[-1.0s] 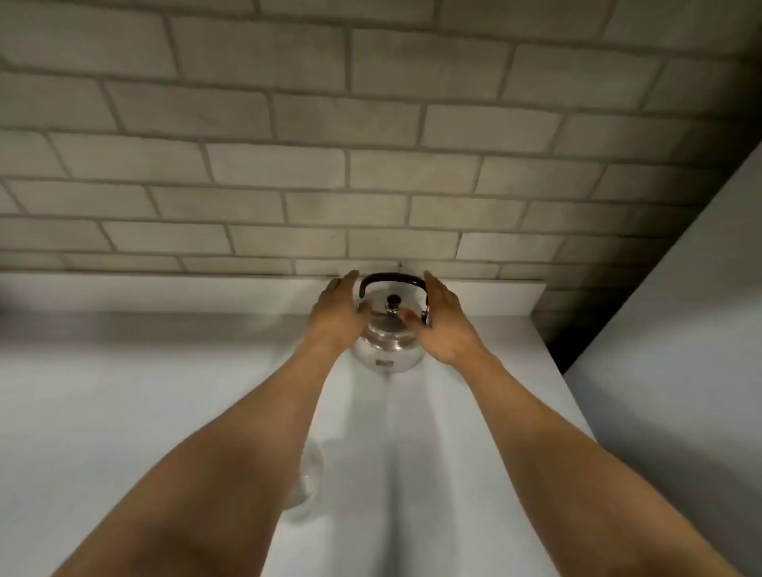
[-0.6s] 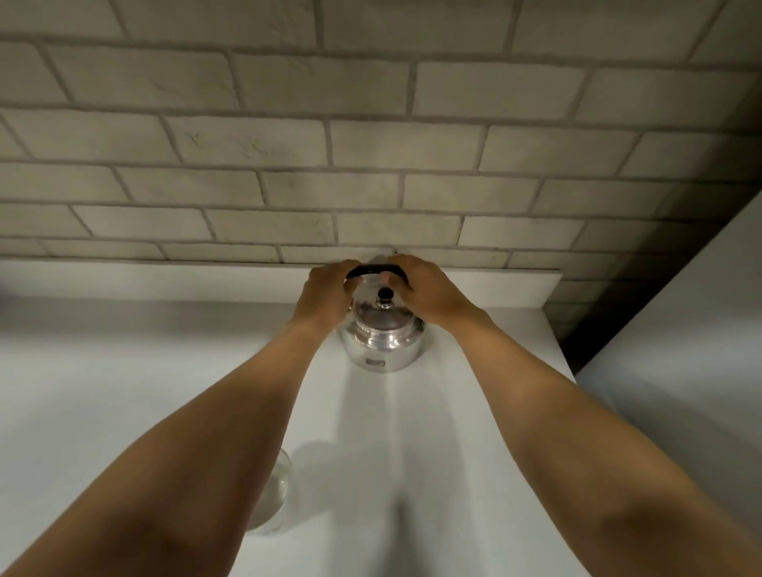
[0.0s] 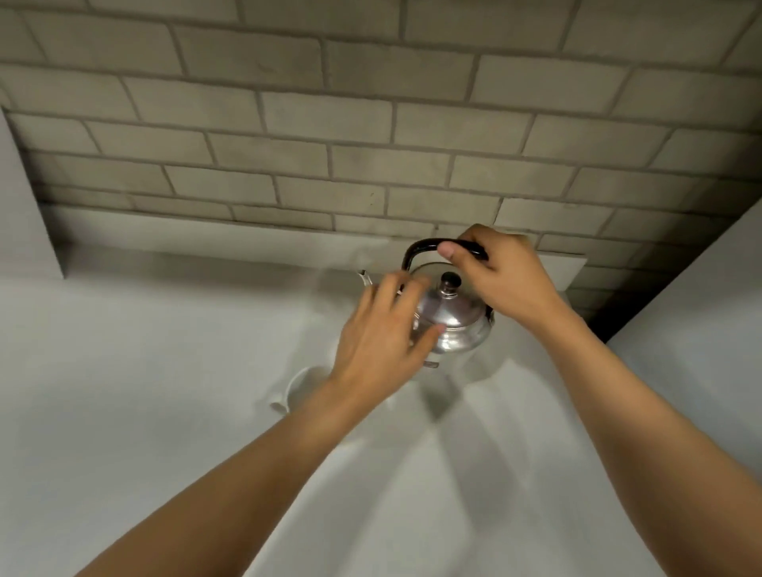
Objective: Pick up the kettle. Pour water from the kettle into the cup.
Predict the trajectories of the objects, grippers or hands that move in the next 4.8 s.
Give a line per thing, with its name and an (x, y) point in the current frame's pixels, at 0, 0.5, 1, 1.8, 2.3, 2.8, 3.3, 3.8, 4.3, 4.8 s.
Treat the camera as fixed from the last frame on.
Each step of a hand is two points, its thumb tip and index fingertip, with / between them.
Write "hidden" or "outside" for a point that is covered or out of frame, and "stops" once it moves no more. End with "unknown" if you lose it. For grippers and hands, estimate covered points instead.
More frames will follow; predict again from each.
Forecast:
silver kettle with black handle: (445, 314) (448, 401) (451, 411) (460, 401) (473, 396) (477, 398) (480, 393) (476, 388) (473, 387) (466, 390)
left hand: (440, 325)/(426, 280) (449, 422)/(426, 358) (443, 421)/(412, 360) (440, 408)/(410, 351) (450, 400)/(422, 345) (445, 404)/(417, 348) (445, 398)/(417, 344) (442, 392)/(416, 340) (439, 390)/(414, 339) (435, 396)/(410, 343)
right hand: (444, 242)/(456, 255) (438, 329)/(454, 337) (380, 334)/(383, 316) (330, 342)/(342, 339) (331, 339)/(348, 328) (328, 344)/(351, 335) (330, 340)/(357, 332) (323, 336)/(350, 329) (321, 337)/(346, 326) (315, 338)/(339, 327)

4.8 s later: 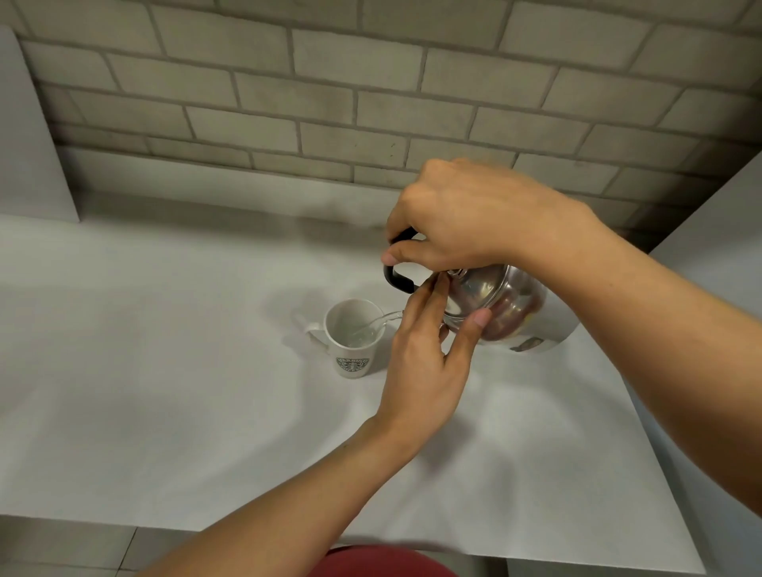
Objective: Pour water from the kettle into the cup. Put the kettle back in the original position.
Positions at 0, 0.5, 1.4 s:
silver kettle with black handle: (506, 300) (478, 326) (464, 260)
left hand: (479, 305)/(451, 266) (449, 321)/(432, 314) (440, 206)/(448, 196)
right hand: (375, 252)/(391, 248) (434, 249)/(431, 239) (517, 237)/(506, 235)

